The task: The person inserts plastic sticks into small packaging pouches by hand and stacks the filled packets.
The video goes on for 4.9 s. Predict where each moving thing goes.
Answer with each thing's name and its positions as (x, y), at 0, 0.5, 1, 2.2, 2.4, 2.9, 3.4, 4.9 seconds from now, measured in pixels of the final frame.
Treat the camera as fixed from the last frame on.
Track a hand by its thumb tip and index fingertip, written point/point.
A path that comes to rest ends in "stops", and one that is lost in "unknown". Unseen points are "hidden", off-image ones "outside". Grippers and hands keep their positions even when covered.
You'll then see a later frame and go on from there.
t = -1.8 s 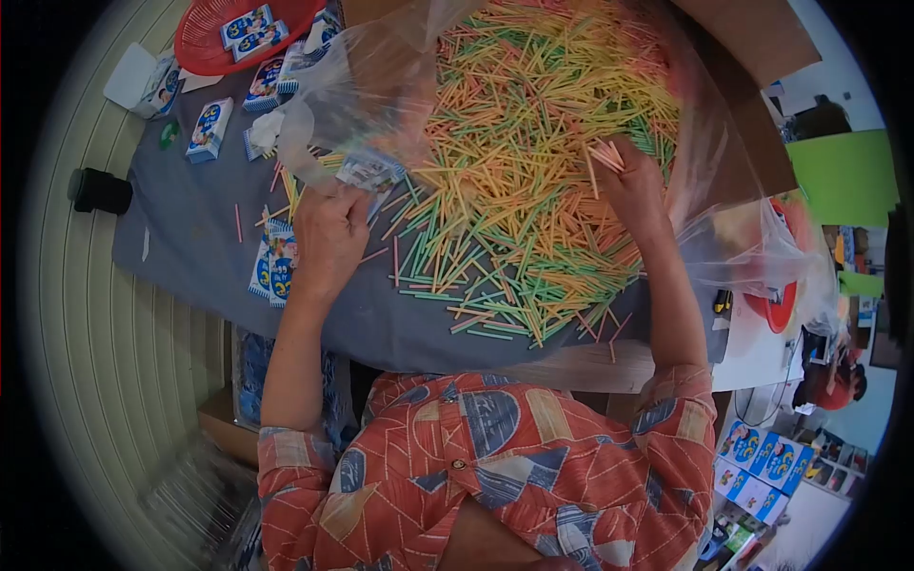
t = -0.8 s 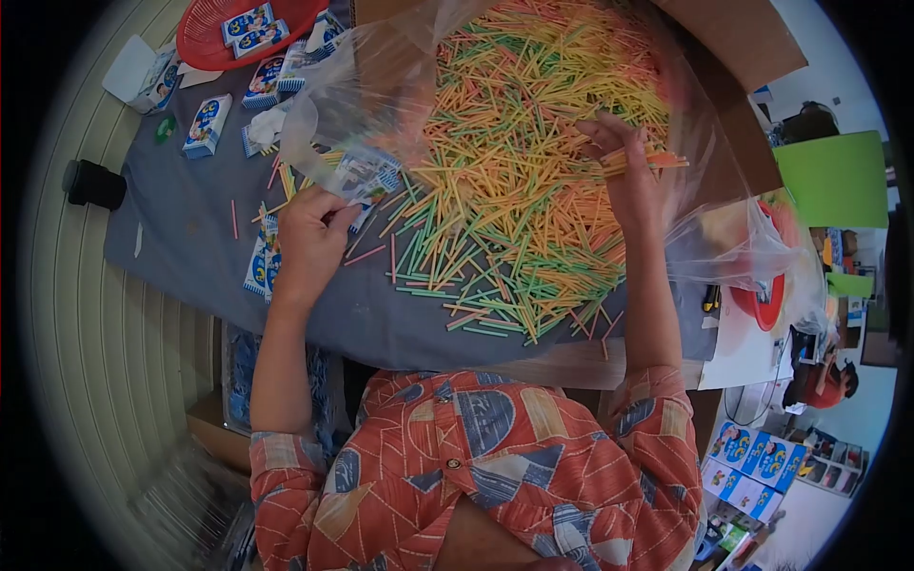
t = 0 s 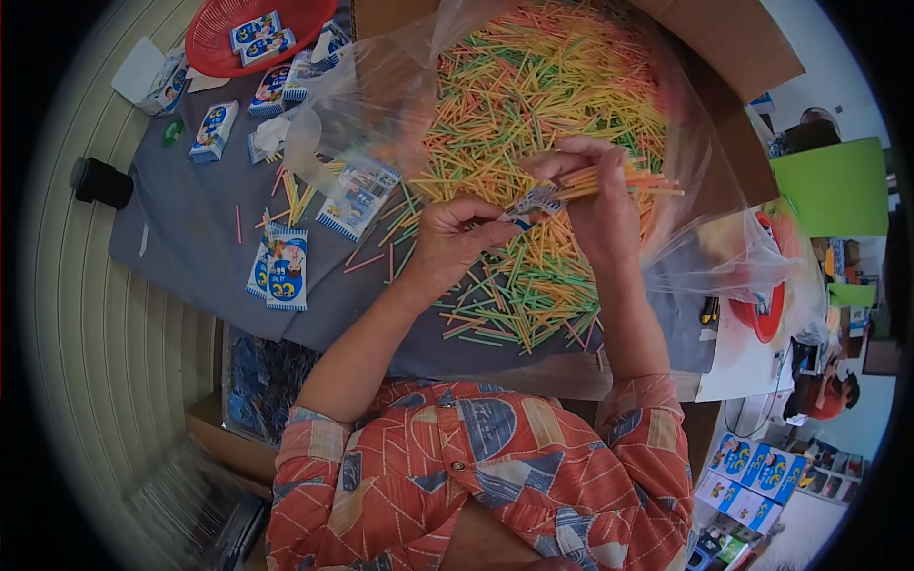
blue and white pouch: (526, 208) (513, 207) (513, 207) (380, 293) (361, 306) (282, 300) stops
blue and white pouch: hidden hidden hidden hidden hidden (367, 178) (367, 184) (445, 200)
bunch of colored plastic sticks: (603, 183) (571, 189) (554, 191) hidden hidden hidden hidden hidden
left hand: (510, 231)/(510, 221) (503, 226)/(502, 215) (511, 222)/(508, 209) (448, 300)/(459, 295) (355, 313)/(361, 303) (367, 227)/(357, 207) (365, 215)/(366, 204) (435, 221)/(426, 217)
right hand: (625, 148)/(555, 147) (579, 170)/(519, 160) (532, 185)/(496, 158) (459, 310)/(431, 281) (574, 242)/(569, 214) (582, 216)/(582, 204) (604, 213)/(596, 193) (540, 105)/(539, 131)

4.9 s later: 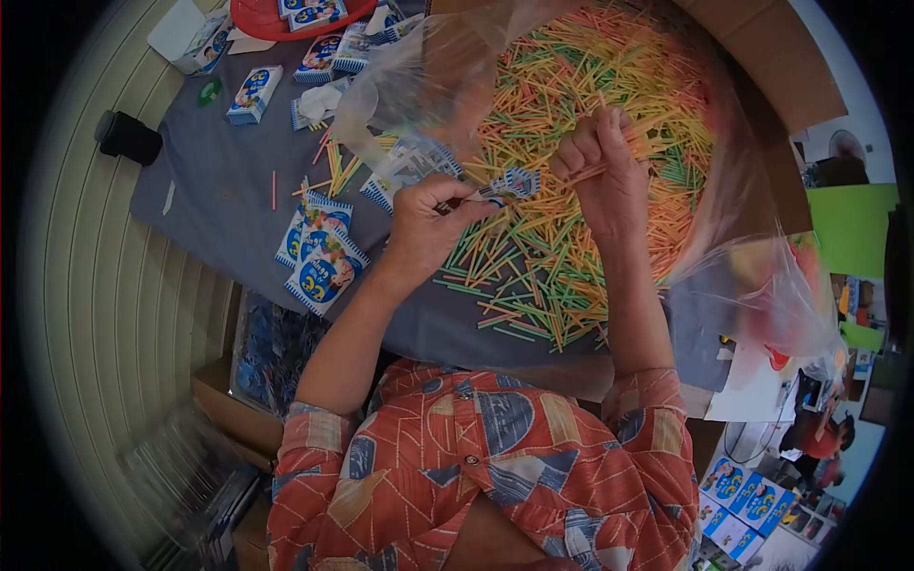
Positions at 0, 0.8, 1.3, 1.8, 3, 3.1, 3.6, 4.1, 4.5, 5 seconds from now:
blue and white pouch: (500, 188) (531, 195) (536, 194) (542, 222) (352, 288) stops
bunch of colored plastic sticks: (611, 157) (621, 170) (581, 177) hidden hidden hidden hidden hidden hidden hidden
bunch of colored plastic sticks: hidden hidden hidden hidden hidden hidden hidden (681, 189) (629, 237) (661, 212)
left hand: (488, 208)/(479, 203) (521, 212)/(516, 202) (540, 208)/(538, 194) (550, 242)/(555, 204) (412, 206)/(409, 178) (412, 206)/(410, 182) (413, 183)/(413, 175) (400, 182)/(403, 175) (403, 189)/(400, 181) (399, 197)/(396, 184)
right hand: (612, 109)/(607, 134) (623, 144)/(575, 156) (572, 149)/(520, 147) (592, 159)/(545, 144) (610, 260)/(606, 248) (616, 248)/(611, 236) (631, 232)/(632, 207) (662, 176)/(659, 169) (624, 247)/(629, 232) (666, 185)/(657, 178)

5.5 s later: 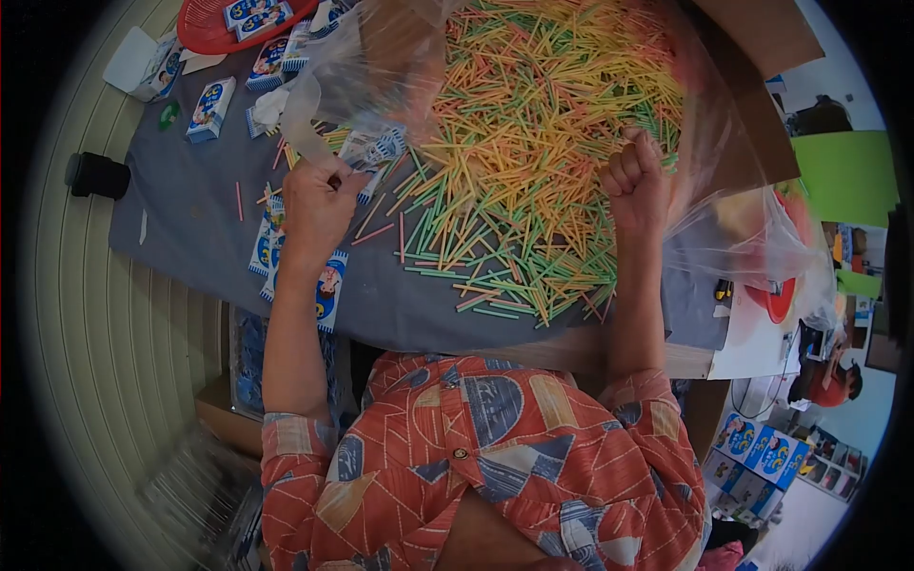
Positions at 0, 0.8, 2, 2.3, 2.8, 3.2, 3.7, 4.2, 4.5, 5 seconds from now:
blue and white pouch: (273, 277) (273, 277) (273, 277) (273, 277) (273, 277) (273, 277) (273, 277) (277, 251) hidden hidden
blue and white pouch: (376, 150) (476, 209) (533, 173) (540, 173) (541, 204) (333, 268) (328, 271) (322, 284) (318, 291) (310, 285)
bunch of colored plastic sticks: (634, 154) (647, 178) (584, 157) (572, 157) hidden hidden hidden hidden hidden hidden
left hand: (360, 176)/(348, 183) (460, 234)/(442, 233) (524, 189)/(515, 183) (539, 185)/(535, 172) (523, 202)/(525, 197) (335, 287)/(308, 271) (326, 289)/(290, 274) (290, 257)/(241, 239) (287, 261)/(258, 255) (273, 312)/(240, 298)
right hand: (643, 141)/(632, 136) (646, 146)/(639, 146) (597, 112)/(544, 121) (557, 138)/(527, 92) (551, 179)/(545, 148) (438, 267)/(425, 243) (353, 264)/(334, 224) (338, 303)/(327, 243) (326, 289)/(311, 249) (299, 314)/(277, 212)

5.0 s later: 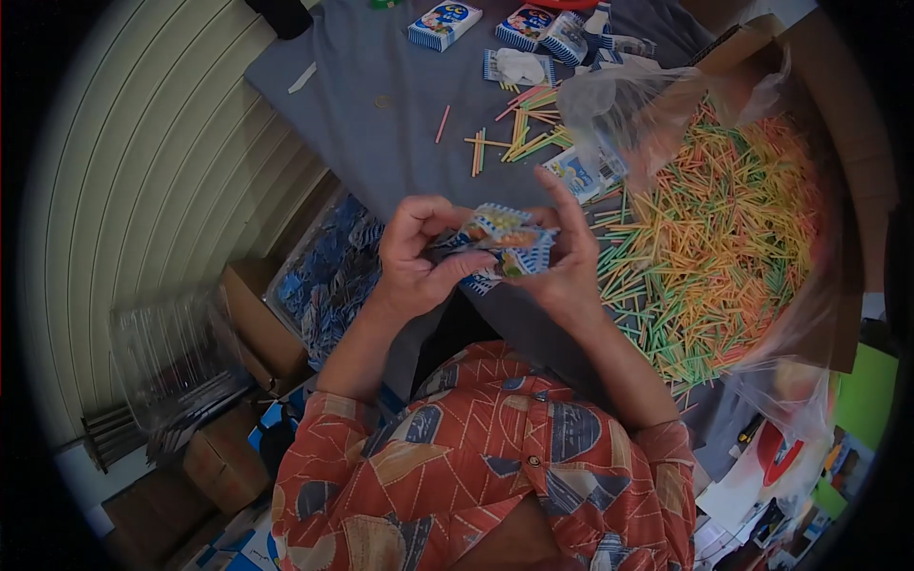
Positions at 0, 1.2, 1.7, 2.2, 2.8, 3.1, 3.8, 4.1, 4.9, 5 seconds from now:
blue and white pouch: (500, 250) (437, 200) (455, 177) (448, 187) stops
bunch of colored plastic sticks: hidden hidden hidden hidden hidden hidden (788, 282) (808, 284) (743, 256) (738, 264)
left hand: (485, 258)/(458, 222) (470, 202)/(477, 171) (533, 205)/(530, 161) (595, 200)/(586, 176) (583, 190)/(586, 178) (579, 189)/(581, 181) (601, 182)/(595, 178) (593, 191)/(590, 186) (588, 169)/(591, 164) (586, 183)/(590, 176)
right hand: (496, 273)/(534, 171) (526, 276)/(537, 230) (767, 310)/(767, 305) (762, 291)/(762, 281) (751, 278)/(754, 271) (750, 282)/(757, 272) (774, 270)/(775, 264) (794, 256)/(784, 261) (743, 261)/(741, 235) (744, 259)/(745, 239)

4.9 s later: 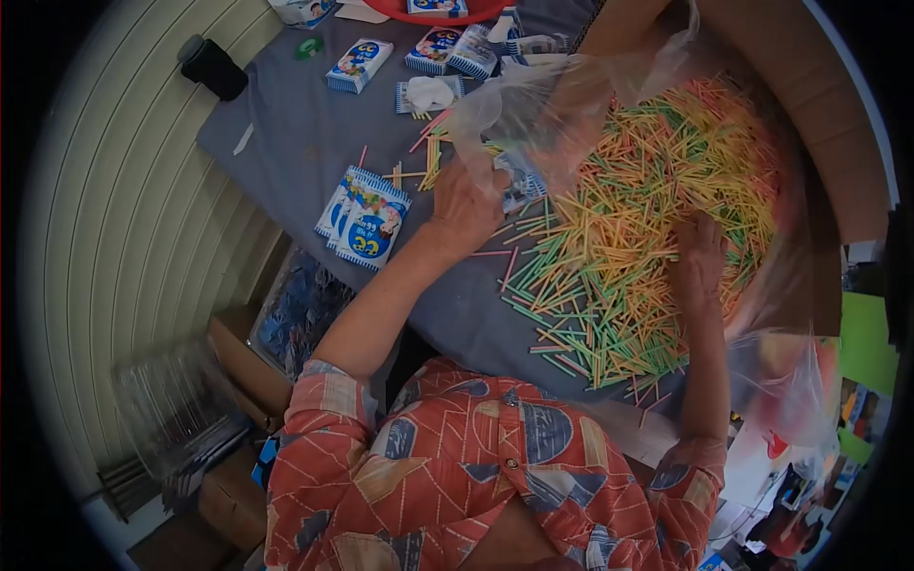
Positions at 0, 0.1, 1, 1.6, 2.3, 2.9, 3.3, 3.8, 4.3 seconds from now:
blue and white pouch: (517, 181) (519, 182) (516, 179) (606, 259) (617, 261) (678, 242) (654, 252) (612, 235) (629, 301)
bunch of colored plastic sticks: (688, 236) (686, 244) (740, 242) (685, 249) (673, 260) (700, 250) (674, 282) hidden hidden
left hand: (498, 182)/(499, 177) (499, 196)/(502, 189) (495, 203)/(498, 194) (601, 274)/(592, 267) (615, 279)/(612, 260) (663, 251)/(667, 241) (636, 254)/(639, 243) (585, 241)/(579, 230) (598, 312)/(593, 302)
right hand: (690, 241)/(681, 215) (693, 238)/(689, 217) (723, 220)/(716, 207) (709, 225)/(669, 215) (694, 243)/(626, 221) (730, 216)/(686, 181) (652, 263)/(658, 252) (654, 252)/(665, 255) (689, 247)/(689, 242)

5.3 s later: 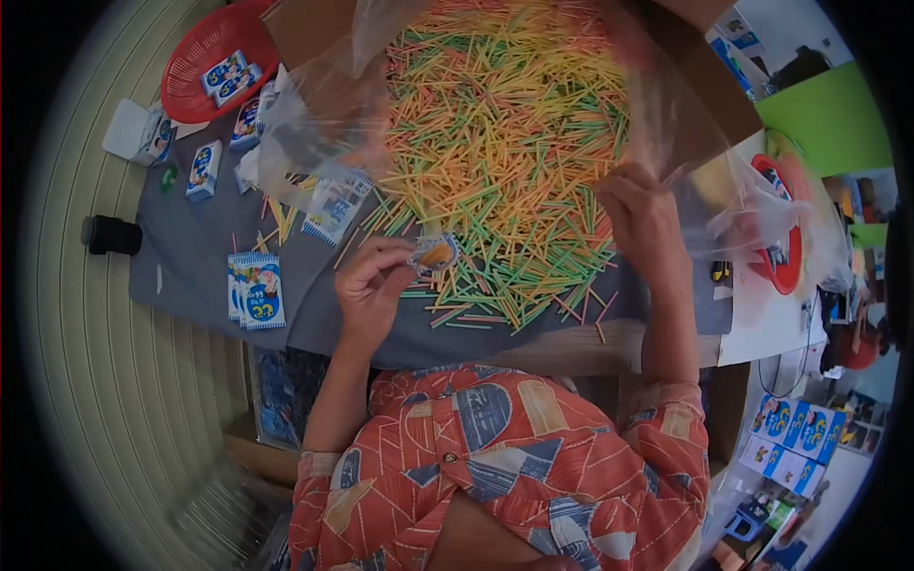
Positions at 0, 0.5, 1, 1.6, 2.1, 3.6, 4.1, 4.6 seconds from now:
blue and white pouch: (431, 256) (430, 254) (429, 225) (436, 203) (456, 176) (310, 284) (279, 306) (279, 306)
bunch of colored plastic sticks: hidden hidden (551, 117) (479, 183) (486, 164) hidden hidden hidden
left hand: (413, 270)/(409, 255) (407, 270)/(403, 259) (403, 243)/(396, 233) (426, 216)/(424, 209) (450, 195)/(443, 177) (304, 301)/(295, 291) (348, 244)/(335, 217) (351, 214)/(340, 201)
right hand: (610, 196)/(604, 185) (532, 206)/(515, 183) (531, 134)/(529, 128) (459, 197)/(447, 189) (469, 175)/(457, 158) (456, 223)/(418, 205) (490, 193)/(446, 174) (559, 194)/(539, 179)

